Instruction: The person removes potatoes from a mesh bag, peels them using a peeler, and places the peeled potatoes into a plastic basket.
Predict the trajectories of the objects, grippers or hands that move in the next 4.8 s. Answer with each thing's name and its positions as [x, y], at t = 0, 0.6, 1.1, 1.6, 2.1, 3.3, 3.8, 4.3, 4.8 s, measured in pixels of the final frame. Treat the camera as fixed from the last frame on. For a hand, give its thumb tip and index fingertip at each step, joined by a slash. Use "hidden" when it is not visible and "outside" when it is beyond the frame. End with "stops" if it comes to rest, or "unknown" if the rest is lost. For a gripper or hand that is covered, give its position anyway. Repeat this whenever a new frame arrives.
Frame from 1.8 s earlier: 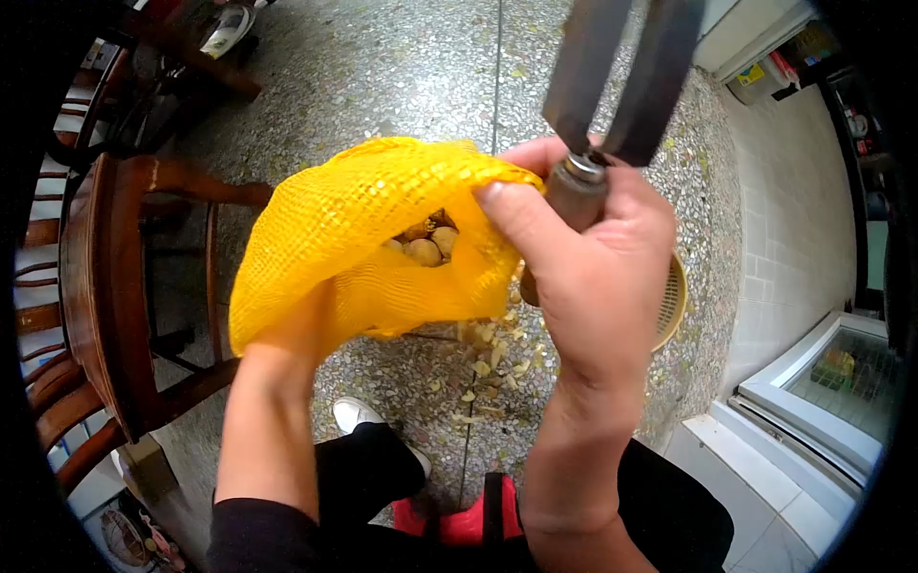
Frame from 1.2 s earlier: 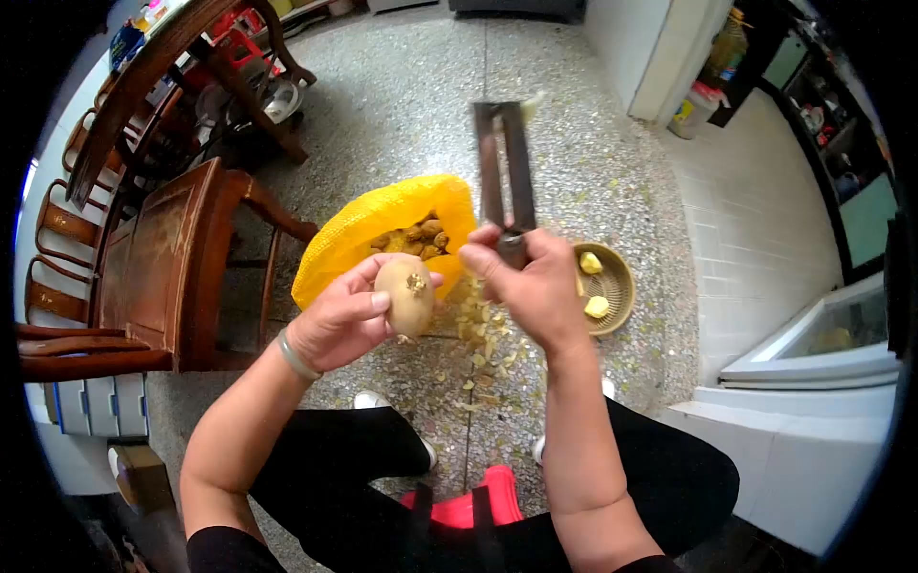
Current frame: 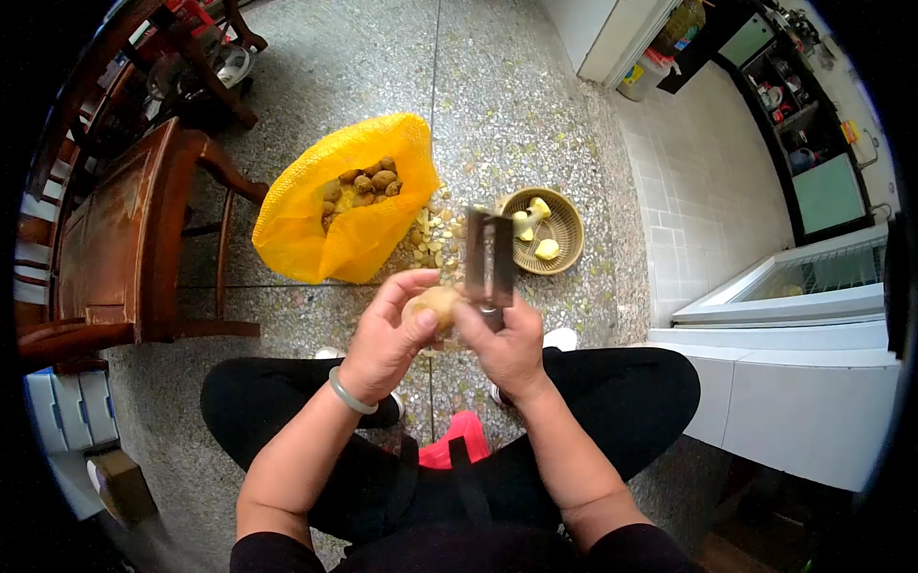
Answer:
metal peeler with wooden handle: [491, 269] [449, 276] [510, 251] [495, 249] [451, 286] [472, 273] [406, 330] [457, 278] [466, 263]
oval potato: [435, 309] [446, 305] [430, 305] [420, 293] [413, 308] [424, 318] [413, 302] [410, 307] [413, 314]
left hand: [430, 310]/[431, 278] [417, 281]/[452, 290] [387, 273]/[451, 293] [389, 263]/[431, 266] [395, 278]/[438, 286] [398, 286]/[427, 289] [383, 279]/[428, 284] [385, 276]/[426, 285] [391, 278]/[428, 292]
right hand: [451, 311]/[464, 289] [431, 322]/[463, 277] [478, 284]/[487, 272] [490, 296]/[502, 269] [478, 305]/[487, 287] [499, 293]/[502, 280] [453, 337]/[458, 311] [488, 298]/[492, 281] [490, 291]/[497, 273]

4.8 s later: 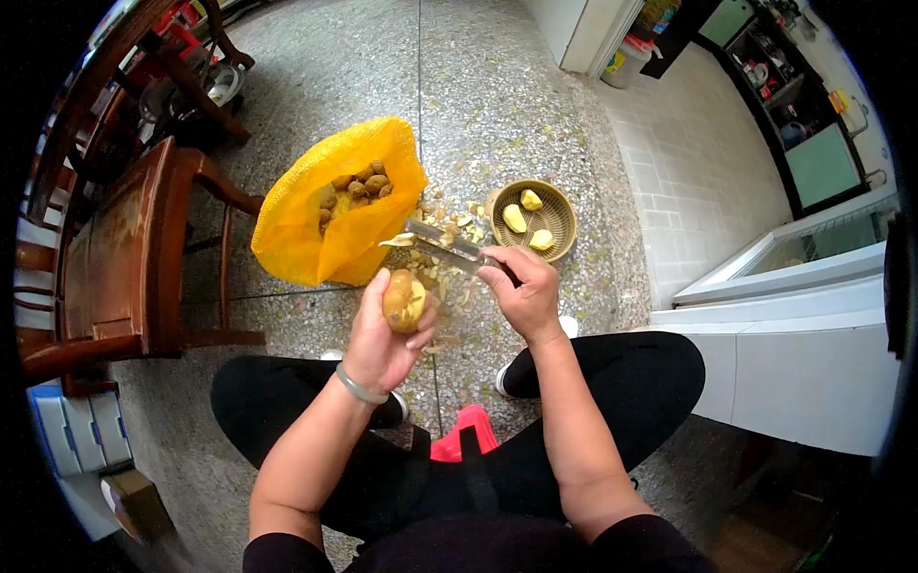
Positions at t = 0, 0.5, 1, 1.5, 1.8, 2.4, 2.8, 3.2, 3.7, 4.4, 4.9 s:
metal peeler with wooden handle: [453, 251] [427, 270] [415, 274] [419, 273] [411, 280] [449, 255] [458, 251] [439, 262] [427, 262] [458, 252] [450, 254]
right hand: [479, 275]/[484, 258] [457, 289]/[463, 271] [451, 291]/[456, 272] [456, 285]/[461, 268] [452, 294]/[457, 278] [479, 279]/[481, 262] [488, 271]/[492, 256] [467, 278]/[473, 264] [459, 288]/[464, 268] [483, 276]/[482, 290] [482, 282]/[479, 287]

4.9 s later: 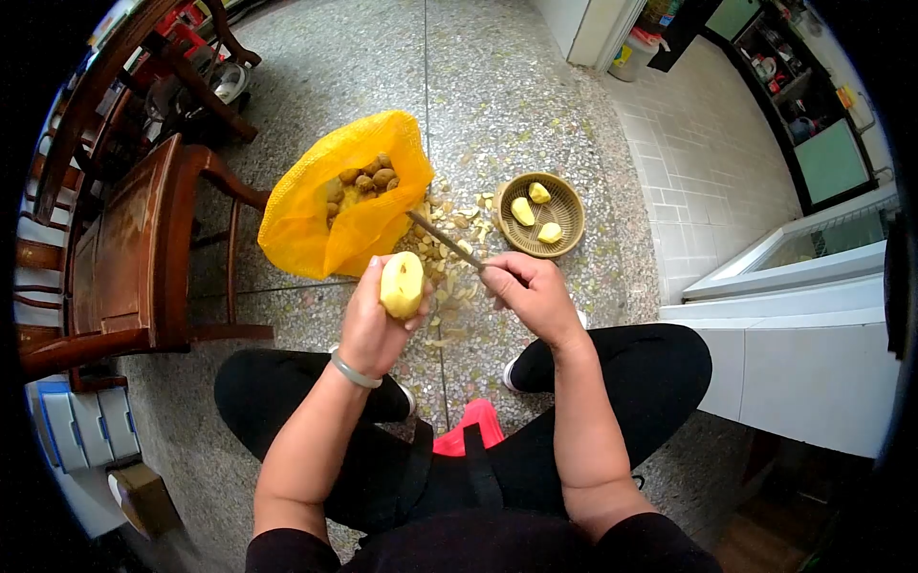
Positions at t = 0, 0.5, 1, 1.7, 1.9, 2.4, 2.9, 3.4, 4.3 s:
metal peeler with wooden handle: [453, 245] [401, 286] [463, 243] [436, 266] [469, 256] [497, 231] [423, 127] [433, 88] [413, 115]
yellow mesh bag of potatoes: [346, 195] [346, 195] [346, 195] [346, 195] [346, 195] [346, 195] [337, 197] [347, 176] [356, 186]
oval potato: [402, 285] [406, 293] [394, 283] [403, 291] [400, 292] [463, 228] stops
left hand: [375, 255]/[412, 266] [377, 266]/[415, 274] [359, 255]/[407, 266] [378, 268]/[414, 277] [381, 262]/[410, 279] [449, 284]/[438, 288] [399, 263]/[400, 255] [417, 262]/[417, 257] [368, 192]/[369, 182]
right hand: [486, 273]/[483, 278] [448, 295]/[451, 274] [483, 265]/[485, 266] [471, 273]/[477, 263] [490, 265]/[496, 265] [499, 245]/[497, 257] [406, 157]/[420, 146] [412, 121]/[411, 120] [412, 153]/[410, 148]

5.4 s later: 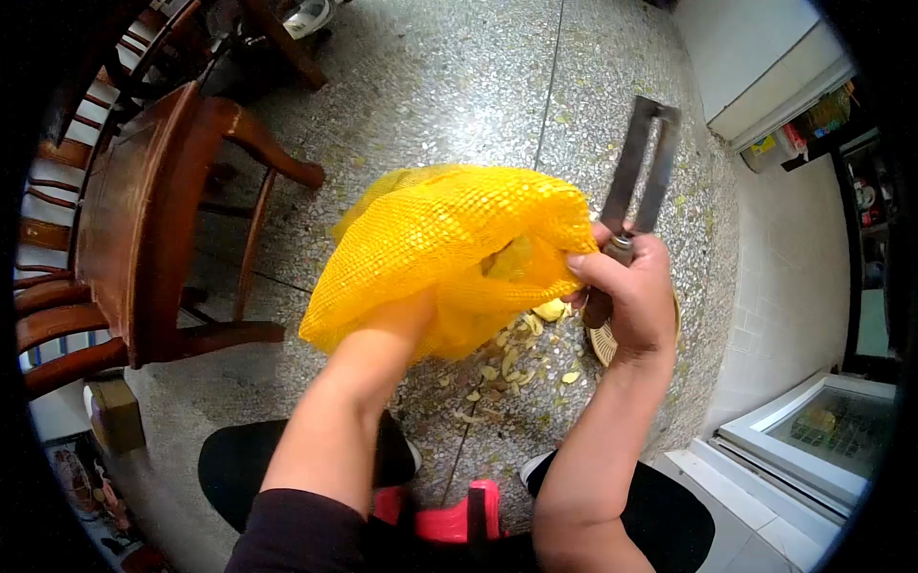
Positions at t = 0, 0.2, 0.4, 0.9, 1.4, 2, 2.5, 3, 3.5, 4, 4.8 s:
metal peeler with wooden handle: [633, 193] [630, 177] [628, 174] [623, 189] [713, 387] [456, 541] [574, 457] [496, 536] [554, 460] [480, 523] [545, 455]
yellow mesh bag of potatoes: [448, 255] [461, 246] [456, 249] [432, 265] [440, 284] stops
large round potato: hidden hidden hidden [457, 277] [442, 525] [471, 502] [512, 519] [509, 498] [492, 504] [485, 489] [488, 507]
left hand: [508, 229]/[505, 213] [517, 232]/[513, 218] [518, 230]/[515, 216] [433, 249]/[464, 244] [360, 482]/[489, 528] [432, 481]/[492, 491] [490, 489]/[539, 509] [474, 470]/[529, 483] [464, 467]/[513, 490] [454, 462]/[499, 478] [476, 478]/[526, 491]
right hand: [577, 256]/[577, 235] [568, 237]/[572, 219] [568, 230]/[571, 213] [573, 232]/[580, 220] [669, 433]/[667, 423] [503, 554]/[519, 546] [594, 481]/[602, 468] [537, 543]/[552, 534] [569, 480]/[580, 464] [530, 526]/[539, 515] [566, 480]/[576, 460]

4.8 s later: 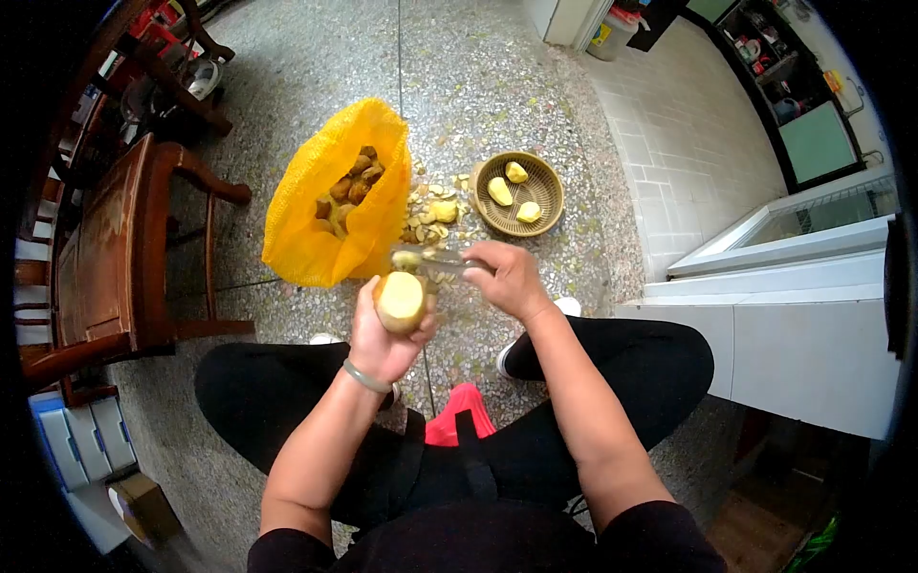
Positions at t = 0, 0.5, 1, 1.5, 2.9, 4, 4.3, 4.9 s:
metal peeler with wooden handle: [439, 261] [418, 271] [445, 244] [431, 263] [431, 264] [451, 239] [405, 283] [449, 244]
large round potato: [402, 301] [395, 283] [393, 281] [399, 288] [407, 294] [412, 278] [405, 269] [414, 286]
left hand: [379, 273]/[421, 273] [354, 264]/[401, 254] [357, 261]/[403, 254] [372, 265]/[404, 260] [377, 265]/[405, 257] [398, 282]/[404, 252] [384, 273]/[406, 253] [399, 283]/[416, 262]
right hand: [468, 277]/[470, 260] [451, 283]/[453, 263] [469, 267]/[476, 255] [461, 276]/[465, 261] [462, 274]/[464, 259] [474, 262]/[482, 250] [451, 287]/[453, 265] [476, 265]/[478, 247]

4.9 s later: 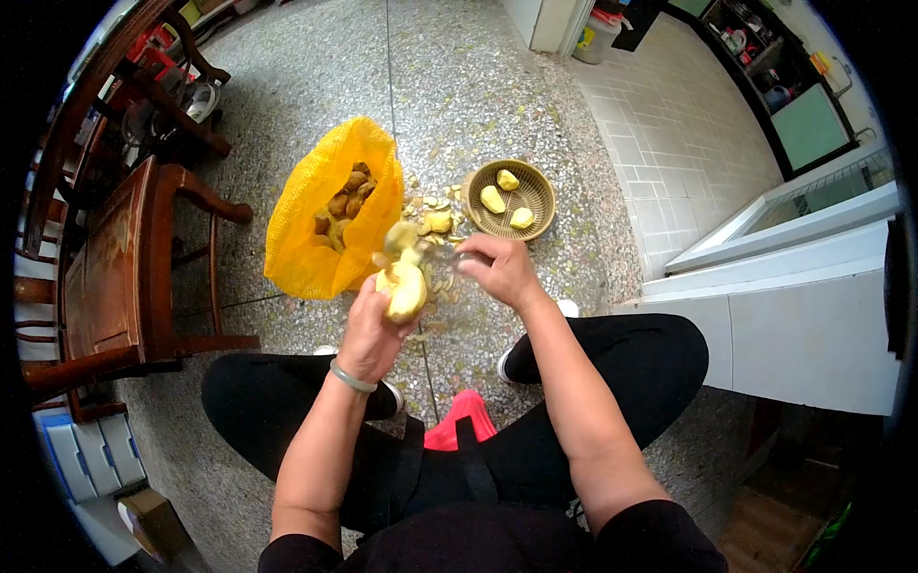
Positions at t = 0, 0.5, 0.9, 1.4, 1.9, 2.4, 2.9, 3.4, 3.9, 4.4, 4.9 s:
metal peeler with wooden handle: [438, 251] [429, 236] [391, 279] [442, 249] [439, 247] [385, 283] [399, 271] [433, 273] [447, 255] [444, 269] [470, 252]
large round potato: [403, 291] [385, 270] [387, 272] [392, 292] [388, 289] [389, 274] [400, 281] [405, 295] [392, 311] [418, 324] [418, 324]
left hand: [388, 287]/[405, 269] [381, 281]/[384, 250] [395, 285]/[390, 254] [402, 303]/[390, 265] [406, 301]/[383, 265] [386, 286]/[393, 258] [399, 295]/[396, 256] [400, 309]/[400, 267] [364, 274]/[384, 280] [406, 286]/[398, 267] [409, 291]/[409, 288]
right hand: [464, 269]/[466, 252] [451, 261]/[456, 260] [437, 285]/[436, 264] [465, 265]/[470, 255] [465, 268]/[469, 257] [429, 286]/[432, 265] [442, 279]/[442, 258] [467, 283]/[458, 273] [469, 272]/[474, 263] [481, 276]/[488, 265] [503, 265]/[508, 250]

